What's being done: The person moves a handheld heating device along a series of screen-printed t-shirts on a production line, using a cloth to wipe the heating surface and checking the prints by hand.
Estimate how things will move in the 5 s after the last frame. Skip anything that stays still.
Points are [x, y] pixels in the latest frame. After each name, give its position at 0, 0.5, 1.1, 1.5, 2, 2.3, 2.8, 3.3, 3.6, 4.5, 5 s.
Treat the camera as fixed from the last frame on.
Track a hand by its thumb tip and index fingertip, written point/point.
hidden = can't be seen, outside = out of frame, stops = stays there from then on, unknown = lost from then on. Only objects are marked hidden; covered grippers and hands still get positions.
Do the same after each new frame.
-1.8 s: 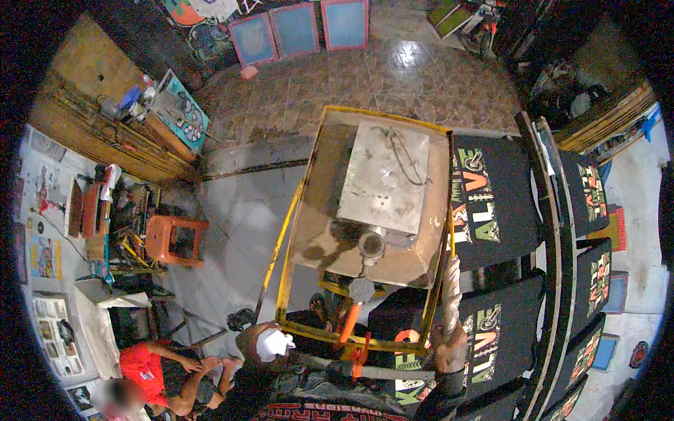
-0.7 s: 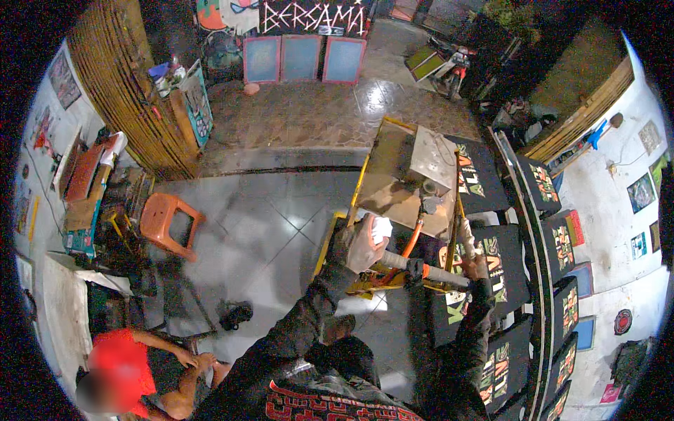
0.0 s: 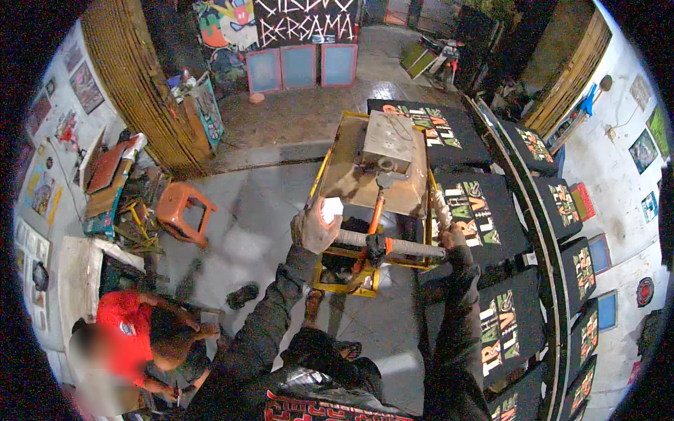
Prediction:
gas heater on yellow frame: [383, 166] [375, 219] [421, 295] [438, 338] [470, 361] [486, 358] [486, 352] [492, 351] [491, 349] [491, 340] [482, 336]
white cloth: [332, 209] [311, 271] [329, 347] [335, 392] [375, 392] [403, 393] [420, 409] [422, 414] [421, 410] [398, 403] [373, 395]
left hand: [323, 215]/[315, 206] [319, 279]/[311, 265] [338, 355]/[335, 335] [345, 395]/[342, 378] [379, 391]/[385, 381] [406, 393]/[411, 383] [420, 415]/[425, 401] [419, 417]/[432, 400] [425, 413]/[427, 398] [402, 399]/[403, 389] [382, 390]/[379, 380]
right hand: [425, 227]/[423, 226] [427, 278]/[433, 266] [435, 372]/[446, 362] [435, 419]/[446, 411] outside outside outside/[482, 415] [481, 420]/[489, 411] [478, 419]/[485, 411] [489, 411]/[493, 402] [484, 411]/[491, 403]

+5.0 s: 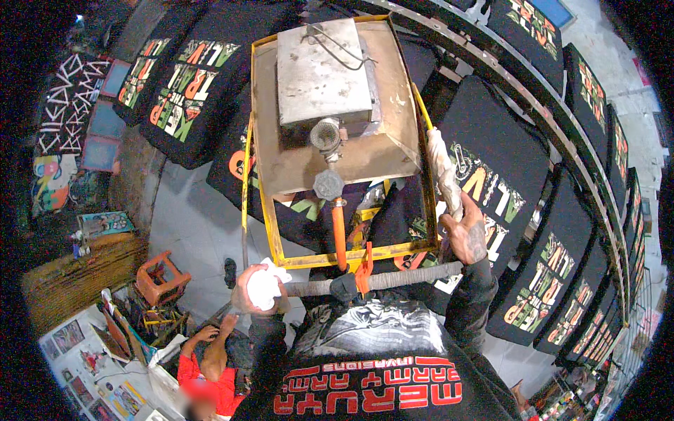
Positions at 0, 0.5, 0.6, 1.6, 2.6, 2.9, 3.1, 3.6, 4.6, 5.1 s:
gas heater on yellow frame: [325, 122] [321, 116] [326, 114] [326, 113] [320, 111] [325, 107] [323, 106] [324, 100] [332, 108] [316, 131]
white cloth: [265, 285] [245, 268] [249, 260] [241, 243] [281, 117] [284, 113] [250, 141] [252, 239] [262, 247] [235, 256]
left hand: [272, 274]/[257, 267] [257, 260]/[241, 251] [260, 253]/[245, 242] [251, 243]/[245, 230] [278, 129]/[268, 113] [280, 123]/[270, 104] [255, 154]/[243, 125] [261, 242]/[238, 229] [263, 252]/[250, 232] [221, 252]/[227, 257]
right hand: [445, 217]/[455, 194] [435, 219]/[445, 198] [435, 218]/[444, 195] [432, 217]/[445, 191] [426, 222]/[443, 195] [430, 218]/[442, 188] [428, 208]/[443, 186] [433, 196]/[442, 186] [437, 216]/[449, 199] [405, 249]/[419, 233]

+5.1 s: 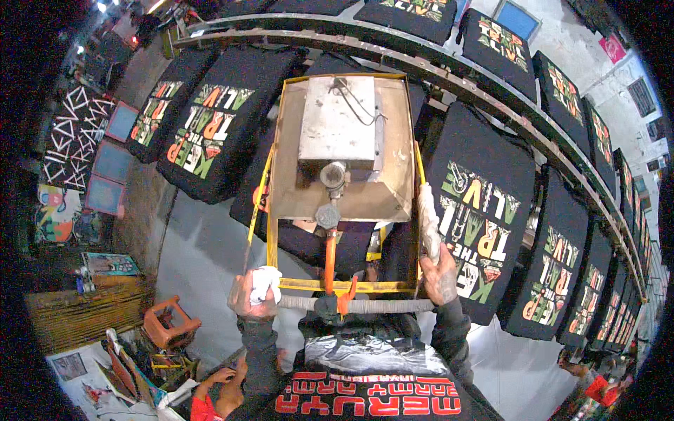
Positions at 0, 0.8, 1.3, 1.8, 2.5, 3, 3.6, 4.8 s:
gas heater on yellow frame: [336, 164] [348, 170] [336, 151] [324, 133] [325, 132] [321, 132] [272, 149] [270, 139]
white cloth: [264, 284] [276, 302] [240, 256] [221, 215] [222, 207] [227, 204] [214, 251] [203, 235]
left hand: [251, 279]/[256, 285] [276, 312]/[274, 292] [241, 263]/[238, 246] [229, 224]/[219, 202] [223, 207]/[220, 194] [226, 206]/[228, 190] [212, 249]/[215, 238] [198, 233]/[196, 228]
right hand: [423, 260]/[433, 244] [425, 273]/[433, 258] [396, 275]/[411, 257] [380, 262]/[388, 246] [378, 258]/[388, 242] [379, 256]/[390, 243] [360, 240]/[376, 222] [357, 225]/[362, 204]

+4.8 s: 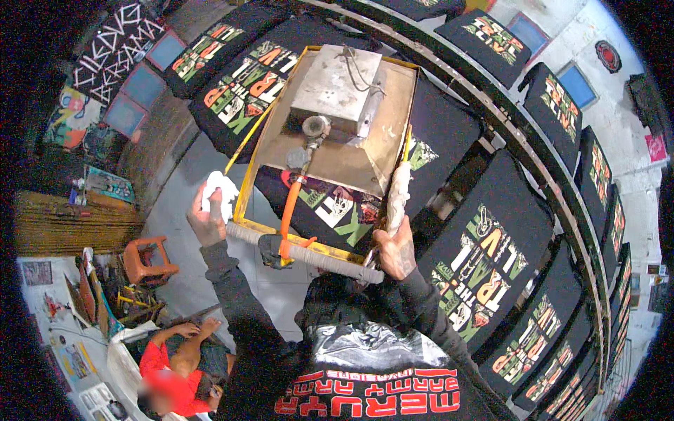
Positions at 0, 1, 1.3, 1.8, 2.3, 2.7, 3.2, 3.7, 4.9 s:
gas heater on yellow frame: [322, 121] [323, 121] [324, 122] [322, 123] [322, 121] [321, 122] [323, 120] [313, 121] [329, 227]
white cloth: [219, 194] [221, 196] [221, 195] [218, 197] [220, 195] [218, 194] [219, 193] [225, 184] [255, 322]
left hand: [215, 191]/[214, 184] [217, 191]/[215, 184] [216, 193]/[215, 184] [214, 194]/[213, 188] [215, 191]/[212, 183] [215, 191]/[215, 184] [216, 189]/[215, 181] [224, 183]/[222, 174] [255, 325]/[242, 312]
right hand: [379, 234]/[390, 215] [378, 233]/[392, 215] [420, 182]/[429, 163] [403, 191]/[411, 163] [417, 190]/[429, 171] [467, 208]/[443, 186] [409, 203]/[420, 202] [387, 193]/[403, 187] [411, 305]/[426, 280]

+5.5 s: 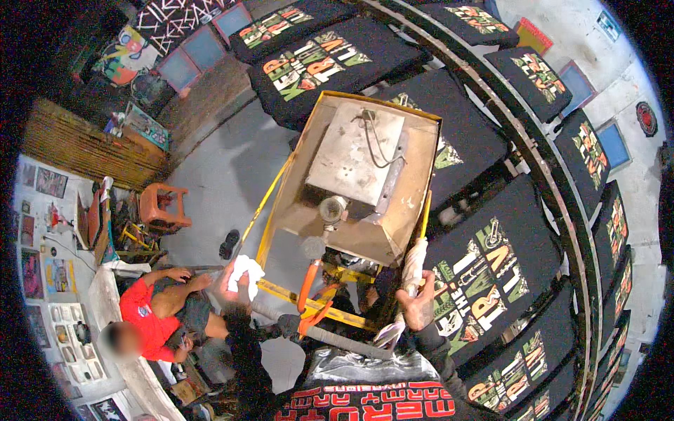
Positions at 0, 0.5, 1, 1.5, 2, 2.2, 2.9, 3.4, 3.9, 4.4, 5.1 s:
gas heater on yellow frame: [339, 197] [340, 195] [339, 195] [336, 197] [338, 201] [336, 202] [336, 198] [343, 196] [351, 217] [350, 219] [354, 194]
white cloth: [245, 275] [242, 271] [240, 272] [238, 274] [237, 273] [235, 277] [235, 269] [246, 267] [233, 269] [232, 269] [239, 255]
left hand: [243, 274]/[240, 261] [238, 270]/[235, 259] [237, 269]/[235, 258] [233, 271]/[236, 260] [236, 269]/[233, 258] [231, 273]/[232, 264] [232, 269]/[231, 258] [243, 268]/[240, 256] [230, 269]/[231, 258] [230, 268]/[230, 257] [234, 255]/[233, 244]
right hand: [398, 294]/[418, 273] [398, 291]/[414, 280] [400, 290]/[405, 287] [395, 296]/[406, 286] [395, 300]/[407, 289] [396, 301]/[407, 289] [391, 298]/[404, 286] [410, 277]/[403, 282] [393, 316]/[391, 324] [392, 313]/[388, 319] [407, 286]/[404, 287]

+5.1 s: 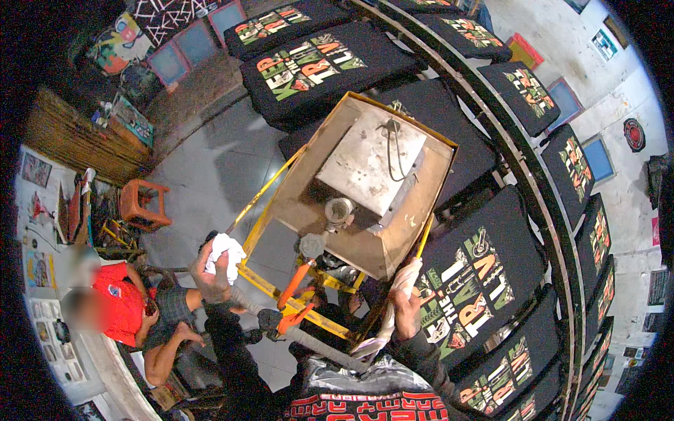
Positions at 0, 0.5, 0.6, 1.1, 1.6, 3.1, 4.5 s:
gas heater on yellow frame: [348, 199] [358, 193] [357, 196] [341, 207] [242, 227] [175, 123] [182, 49]
white cloth: [225, 256] [239, 251] [239, 255] [243, 278] [213, 335] [158, 215] [157, 87]
left hand: [221, 255]/[220, 244] [238, 250]/[234, 236] [237, 253]/[234, 238] [244, 278]/[241, 263] [211, 331]/[208, 319] [156, 217]/[144, 212] [156, 87]/[152, 85]
right hand: [396, 293]/[392, 294] [411, 283]/[408, 289] [409, 285]/[405, 289] [389, 314]/[409, 297] [332, 297]/[345, 276] [246, 133]/[253, 127] [228, 55]/[234, 54]

